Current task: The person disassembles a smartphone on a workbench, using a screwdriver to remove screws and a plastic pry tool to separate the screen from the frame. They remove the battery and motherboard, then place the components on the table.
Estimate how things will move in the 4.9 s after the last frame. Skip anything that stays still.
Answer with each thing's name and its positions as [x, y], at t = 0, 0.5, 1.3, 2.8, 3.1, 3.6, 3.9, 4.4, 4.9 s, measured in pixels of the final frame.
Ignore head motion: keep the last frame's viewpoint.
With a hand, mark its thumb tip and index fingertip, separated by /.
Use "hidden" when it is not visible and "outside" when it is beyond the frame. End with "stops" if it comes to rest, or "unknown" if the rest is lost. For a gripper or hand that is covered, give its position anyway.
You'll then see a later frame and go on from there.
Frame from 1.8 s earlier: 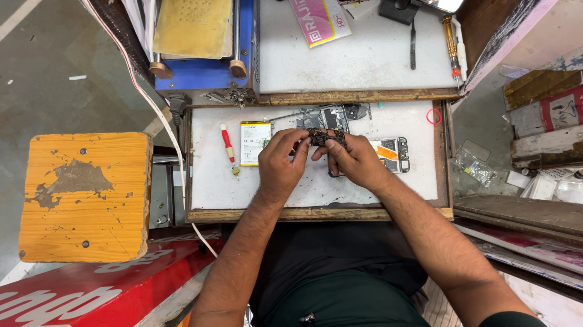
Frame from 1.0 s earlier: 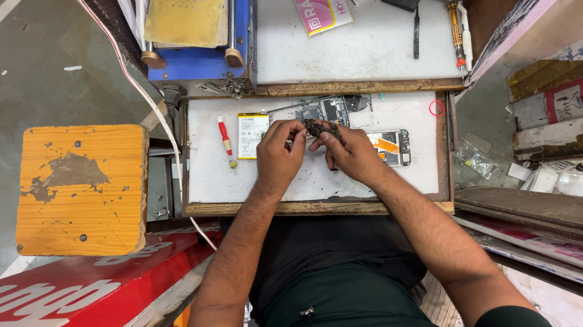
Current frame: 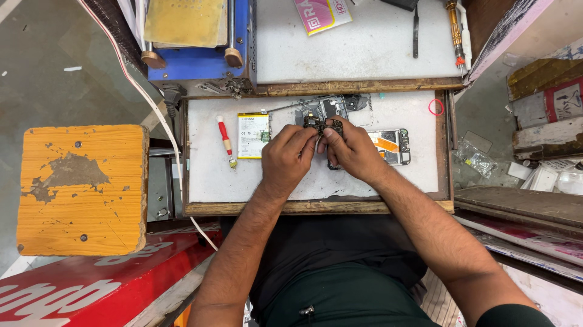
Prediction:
smartphone motherboard: [323, 125] [327, 121] [323, 122] [333, 129] [326, 126] [329, 111] [323, 118] [325, 109] [325, 112]
thin metal pry tool: [317, 141] [313, 138] [301, 129] [319, 144] [284, 136] [229, 125] hidden hidden hidden
left hand: [316, 137]/[313, 130] [308, 133]/[304, 128] [305, 131]/[305, 130] [321, 148]/[318, 139] [305, 134]/[304, 134] [235, 106]/[233, 101] [226, 79]/[221, 69] [315, 129]/[318, 119] [317, 128]/[317, 120]
right hand: [326, 130]/[323, 138] [333, 126]/[324, 121] [344, 118]/[333, 138] [343, 122]/[332, 131] [330, 137]/[329, 136] [334, 122]/[330, 121] [326, 125]/[322, 127] stops

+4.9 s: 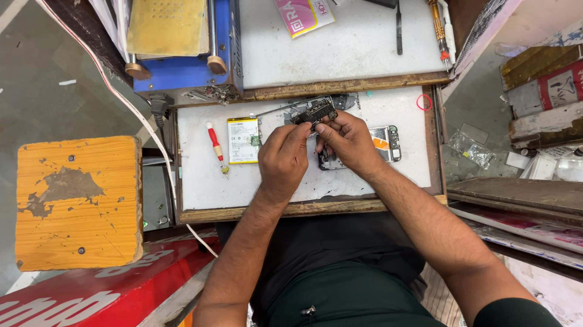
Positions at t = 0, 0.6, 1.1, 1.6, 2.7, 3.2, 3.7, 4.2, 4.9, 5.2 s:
smartphone motherboard: [315, 114] [315, 118] [315, 119] [314, 119] [318, 119] [329, 126] [337, 134] [326, 112] [316, 118] [316, 120]
thin metal pry tool: hidden hidden hidden hidden hidden [306, 139] [302, 138] [314, 135] [307, 134] [294, 142]
left hand: [308, 130]/[306, 122] [308, 131]/[308, 124] [306, 131]/[309, 123] [310, 131]/[306, 124] [313, 132]/[310, 126] [306, 140]/[306, 131] [294, 132]/[294, 123] [309, 138]/[309, 133] [305, 129]/[304, 124] [306, 130]/[305, 124]
right hand: [318, 127]/[314, 126] [317, 131]/[312, 128] [318, 130]/[316, 131] [316, 133]/[312, 130] [321, 130]/[318, 129] [330, 130]/[326, 130] [336, 134]/[332, 135] [330, 124]/[328, 124] [320, 131]/[322, 131] [318, 130]/[318, 128]

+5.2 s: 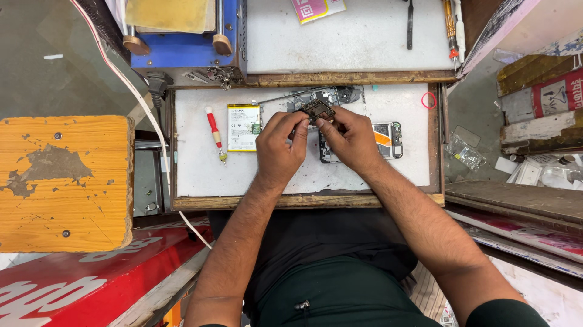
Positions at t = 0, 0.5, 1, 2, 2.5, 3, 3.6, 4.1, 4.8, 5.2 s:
smartphone motherboard: [317, 112] [312, 117] [316, 120] [312, 127] [296, 146] [294, 149] [298, 151] [300, 146] [313, 145] [315, 146]
thin metal pry tool: [293, 133] [288, 132] [285, 136] [278, 145] [270, 159] [272, 144] [280, 149] hidden hidden hidden
left hand: [307, 121]/[306, 115] [303, 122]/[304, 120] [306, 122]/[309, 125] [293, 132]/[292, 126] [273, 160]/[271, 154] [276, 147]/[275, 141] [286, 161]/[284, 154] [282, 155]/[285, 147] [285, 154]/[285, 148] [290, 153]/[289, 147]
right hand: [318, 122]/[318, 120] [318, 127]/[318, 117] [319, 128]/[318, 118] [319, 132]/[319, 118] [310, 145]/[304, 129] [308, 152]/[308, 140] [303, 156]/[299, 142] [302, 154]/[297, 139] stops

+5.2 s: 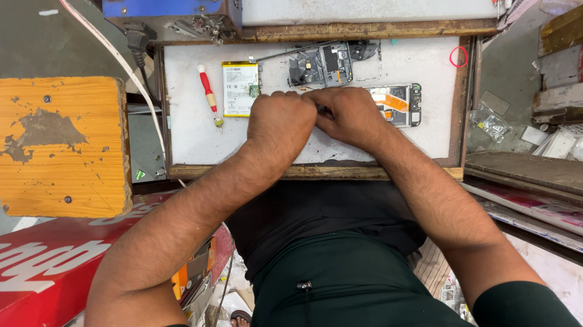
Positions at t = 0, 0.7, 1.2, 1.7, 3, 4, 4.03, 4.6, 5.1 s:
smartphone motherboard: [323, 111] [327, 105] [333, 100] [335, 97] [322, 77] [335, 101] [336, 101] [348, 79] [328, 76]
thin metal pry tool: hidden hidden hidden hidden [307, 90] [312, 102] stops
left hand: [296, 118]/[295, 112] [304, 110]/[304, 111] [309, 108]/[309, 108] [311, 97]/[313, 96] [307, 95]/[305, 86] [310, 105]/[307, 100] stops
right hand: [308, 116]/[306, 101] [316, 111]/[309, 93] [321, 105]/[319, 94] [321, 105]/[317, 91] [330, 93]/[325, 70] [330, 98]/[337, 89] [331, 97]/[338, 89] [340, 87]/[347, 69] [331, 94]/[338, 49]

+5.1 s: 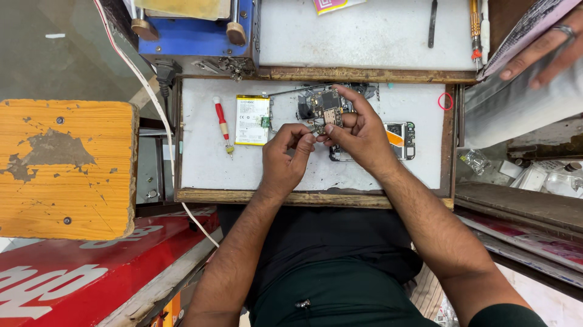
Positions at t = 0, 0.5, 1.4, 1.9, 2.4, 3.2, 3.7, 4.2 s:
smartphone motherboard: [328, 111] [326, 119] [334, 118] [339, 120] [332, 118] [328, 110] [316, 123] [320, 132]
phone screen assembly with orange flex cables: [388, 142] [388, 142] [388, 142] [388, 142] [388, 142] [388, 142] [388, 142] [371, 141]
left hand: [311, 136]/[308, 134] [313, 136]/[312, 132] [319, 139]/[317, 137] [323, 133]/[324, 135] [298, 129]/[300, 124] [235, 86]/[225, 87] [296, 135]/[300, 127] [306, 137]/[314, 125]
right hand: [330, 127]/[337, 88] [328, 131]/[332, 95] [338, 124]/[346, 96] [335, 126]/[339, 104] [353, 110]/[338, 88] [340, 109]/[335, 90] [377, 94]/[367, 88] [380, 144]/[385, 121]

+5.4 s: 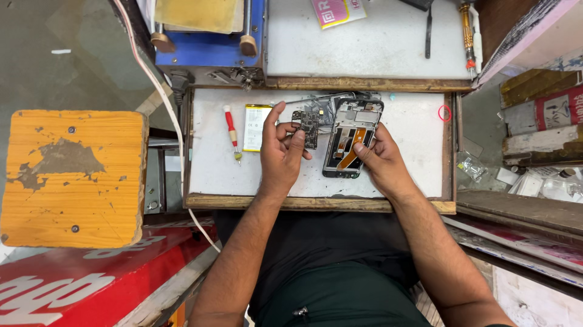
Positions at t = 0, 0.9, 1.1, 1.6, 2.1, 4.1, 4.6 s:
smartphone motherboard: [306, 128] [324, 138] [326, 140] [325, 147] [332, 147] [327, 158] [327, 158]
phone screen assembly with orange flex cables: [353, 138] [404, 144] [398, 146] stops
left hand: [302, 135]/[286, 107] [314, 141]/[309, 122] [315, 141]/[312, 128] [314, 144]/[313, 135] [323, 155]/[322, 130] [321, 141]/[315, 144] [321, 143]/[315, 146]
right hand: [355, 145]/[354, 122] [416, 140]/[424, 115] [412, 138]/[417, 119] [332, 151]/[334, 127] [344, 148]/[349, 128] unknown

